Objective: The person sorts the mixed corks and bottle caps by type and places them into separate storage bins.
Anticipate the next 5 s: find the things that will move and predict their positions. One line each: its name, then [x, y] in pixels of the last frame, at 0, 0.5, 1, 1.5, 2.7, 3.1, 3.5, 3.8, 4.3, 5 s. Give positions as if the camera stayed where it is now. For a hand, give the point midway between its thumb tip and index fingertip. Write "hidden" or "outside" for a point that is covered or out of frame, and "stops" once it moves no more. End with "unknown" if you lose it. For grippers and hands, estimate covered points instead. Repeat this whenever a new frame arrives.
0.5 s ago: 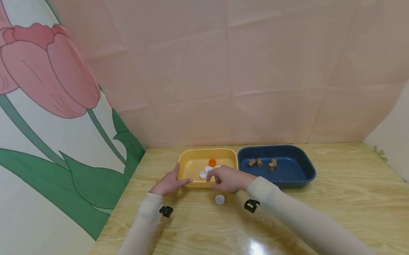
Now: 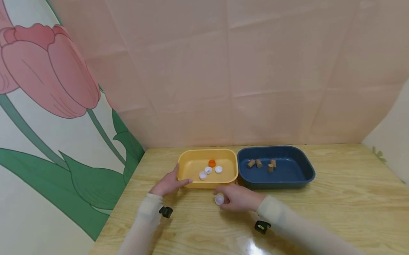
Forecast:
white bottle cap: [219, 200] [220, 200] [219, 200] [218, 200] [221, 201] [222, 196] [223, 191] [223, 188] [223, 175] [214, 157]
right hand: [225, 201] [226, 205] [226, 203] [225, 202] [228, 204] [229, 200] [230, 196] [230, 193] [229, 178] [221, 159]

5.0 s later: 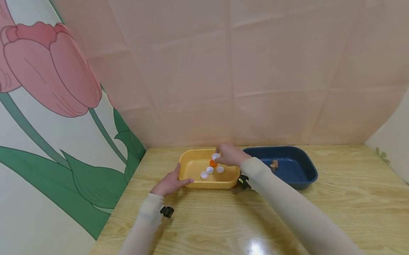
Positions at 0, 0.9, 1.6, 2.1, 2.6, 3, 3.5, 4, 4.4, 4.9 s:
white bottle cap: [216, 157] hidden [225, 164] stops
right hand: [223, 159] [228, 157] [230, 158] [231, 162] [236, 179] [242, 192] stops

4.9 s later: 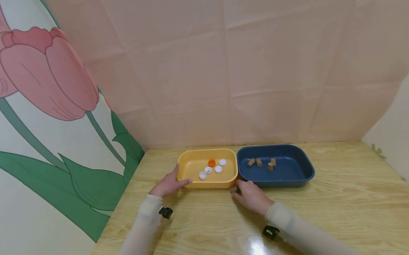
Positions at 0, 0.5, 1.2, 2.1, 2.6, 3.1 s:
brown cork: [234, 189] [241, 184] [259, 164] hidden hidden hidden
right hand: [241, 193] [246, 187] [266, 166] [284, 158] [286, 156] unknown

